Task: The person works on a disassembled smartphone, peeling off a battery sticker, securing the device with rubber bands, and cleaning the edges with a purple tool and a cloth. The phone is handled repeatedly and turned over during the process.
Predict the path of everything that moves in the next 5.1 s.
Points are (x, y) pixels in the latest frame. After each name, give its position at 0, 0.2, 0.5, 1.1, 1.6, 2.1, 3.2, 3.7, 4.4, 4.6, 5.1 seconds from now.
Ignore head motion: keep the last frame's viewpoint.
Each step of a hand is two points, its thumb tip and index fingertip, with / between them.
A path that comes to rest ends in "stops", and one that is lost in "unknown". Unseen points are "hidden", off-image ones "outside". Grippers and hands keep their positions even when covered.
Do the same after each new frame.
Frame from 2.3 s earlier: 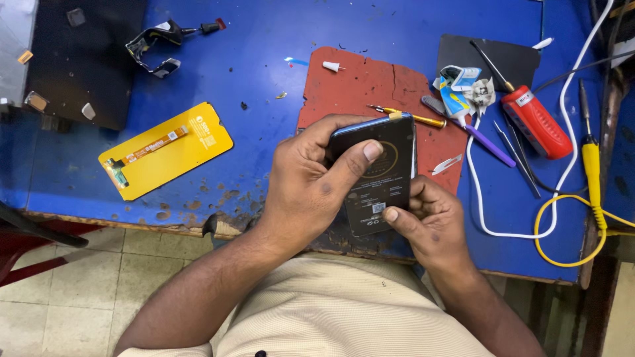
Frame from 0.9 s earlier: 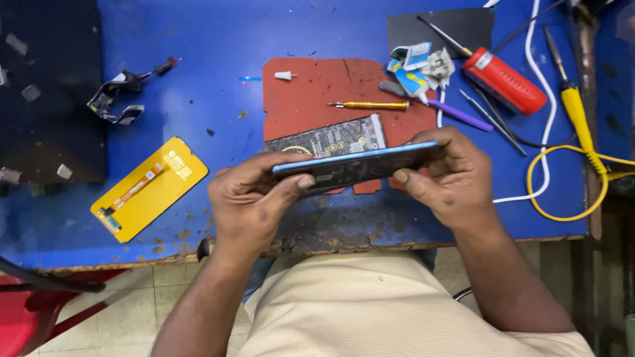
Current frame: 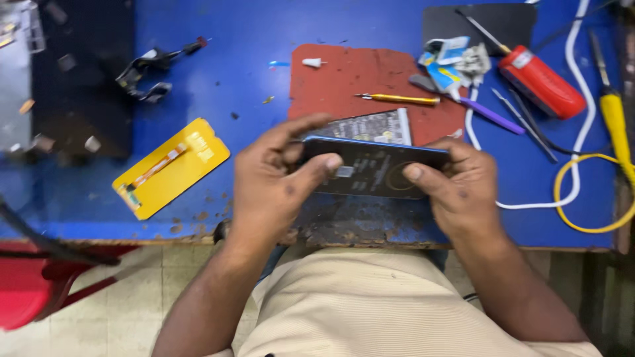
blue-edged smartphone: (373, 169) (347, 160) (323, 171) (337, 166) (353, 218) (370, 227) (333, 171) (296, 152) (287, 147) (307, 138) (357, 180)
small crumpled whitish cloth: (474, 61) (474, 61) (474, 61) (509, 60) (318, 179) (347, 187) (376, 151) (367, 166) (414, 141) stops
left hand: (334, 161)/(323, 120) (334, 166)/(309, 115) (325, 160)/(320, 116) (357, 161)/(362, 133) (359, 182)/(360, 172) (373, 201)/(379, 181) (355, 169)/(355, 130) (306, 139)/(286, 104) (246, 140)/(230, 94) (265, 136)/(246, 90) (337, 223)/(336, 154)
right hand: (408, 167)/(415, 156) (398, 179)/(403, 173) (420, 149)/(415, 138) (522, 44)/(528, 25) (339, 198)/(313, 179) (371, 211)/(351, 180) (377, 161)/(385, 151) (370, 183)/(369, 168) (427, 155)/(420, 135) (374, 183)/(381, 134) (377, 186)/(372, 162)

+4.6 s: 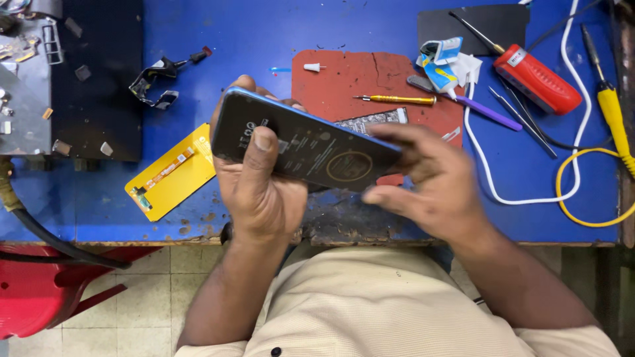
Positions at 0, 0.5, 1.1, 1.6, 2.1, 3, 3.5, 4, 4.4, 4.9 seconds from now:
blue-edged smartphone: (306, 141) (356, 181) (302, 166) (338, 182) (337, 180) (241, 131) (241, 129) (232, 125) (238, 139) (304, 177)
small crumpled whitish cloth: (411, 142) (412, 142) (413, 141) (371, 148) (367, 129) (358, 174) (421, 121) stops
left hand: (265, 139)/(247, 96) (337, 224)/(336, 157) (321, 164)/(317, 132) (355, 186)/(353, 165) (353, 174)/(347, 149) (227, 122)/(226, 88) (224, 120)/(219, 90) (215, 115)/(209, 89) (234, 130)/(219, 111) (323, 173)/(321, 139)
right hand: (372, 183)/(378, 136) (375, 187)/(370, 163) (420, 154)/(419, 136) (375, 158)/(375, 140) (364, 138)/(370, 125) (372, 176)/(371, 171) (421, 127)/(428, 119) (350, 185)/(343, 179) (375, 171)/(360, 170) (402, 152)/(398, 149)

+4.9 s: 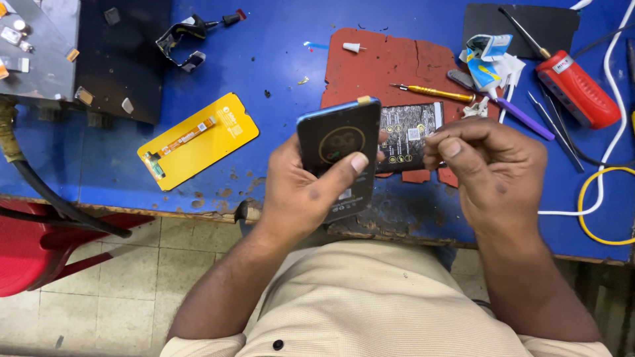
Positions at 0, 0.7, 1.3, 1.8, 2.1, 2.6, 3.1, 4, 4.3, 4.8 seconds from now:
blue-edged smartphone: (339, 159) (363, 170) (361, 169) (365, 171) (366, 173) (378, 183) (342, 180) (354, 76) (355, 94) (390, 142)
left hand: (362, 156)/(362, 120) (381, 157)/(376, 127) (374, 156)/(368, 152) (378, 166)/(373, 154) (368, 163)/(343, 101) (388, 173)/(384, 130) (349, 165)/(339, 126) (364, 58)/(352, 5) (364, 79)/(351, 25) (396, 130)/(392, 101)
right hand: (443, 143)/(438, 140) (410, 135)/(412, 122) (403, 152)/(413, 133) (413, 157)/(420, 150) (420, 148)/(431, 141) (414, 141)/(431, 131) (463, 127)/(471, 129) (480, 68)/(479, 76) (478, 94)/(483, 96) (465, 95)/(478, 95)

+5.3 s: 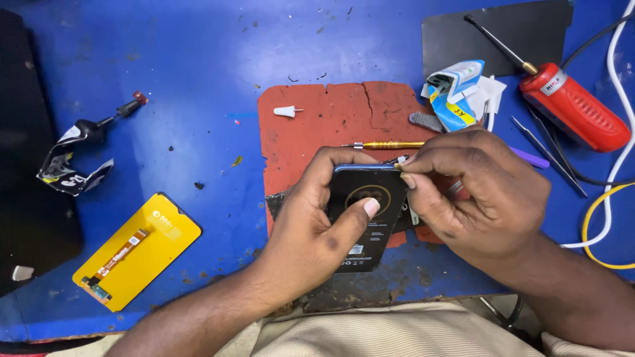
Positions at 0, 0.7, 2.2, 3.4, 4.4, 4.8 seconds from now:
left hand: (375, 204)/(369, 167) (378, 206)/(372, 167) (356, 176)/(360, 176) (364, 176)/(364, 176) (346, 166)/(348, 162) (364, 190)/(365, 162)
right hand: (406, 168)/(420, 159) (395, 173)/(408, 165) (416, 169)/(415, 153) (382, 179)/(398, 178) (383, 192)/(378, 167) (396, 184)/(389, 163)

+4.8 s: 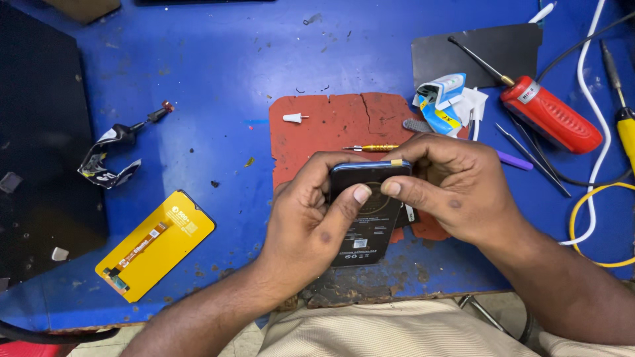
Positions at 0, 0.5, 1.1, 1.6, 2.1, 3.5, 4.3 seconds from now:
blue-edged smartphone: (365, 212) (365, 211) (372, 206) (374, 206) (386, 160) (393, 140) (394, 140)
left hand: (363, 190)/(365, 165) (362, 191)/(364, 169) (366, 196)/(365, 175) (374, 187)/(362, 162) (367, 191)/(369, 167) (328, 154)/(327, 125) (330, 154)/(325, 126)
right hand: (393, 186)/(387, 168) (394, 186)/(388, 169) (398, 191)/(394, 167) (398, 185)/(392, 163) (428, 148)/(434, 127) (445, 140)/(461, 109) (446, 140)/(461, 109)

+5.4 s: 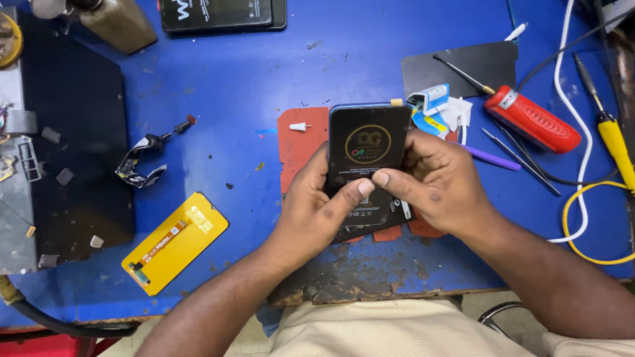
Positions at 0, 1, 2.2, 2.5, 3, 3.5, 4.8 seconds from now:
blue-edged smartphone: (365, 164) (328, 167) (332, 158) (336, 154) (261, 167) (280, 128) (108, 179)
left hand: (369, 183)/(367, 154) (318, 155)/(308, 125) (328, 149)/(322, 120) (327, 148)/(325, 113) (223, 181)/(202, 123) (258, 90)/(251, 71) (91, 168)/(40, 114)
right hand: (381, 179)/(374, 155) (367, 201)/(369, 153) (371, 191)/(368, 148) (367, 199)/(361, 167) (309, 198)/(288, 157) outside (309, 93)/(296, 86)

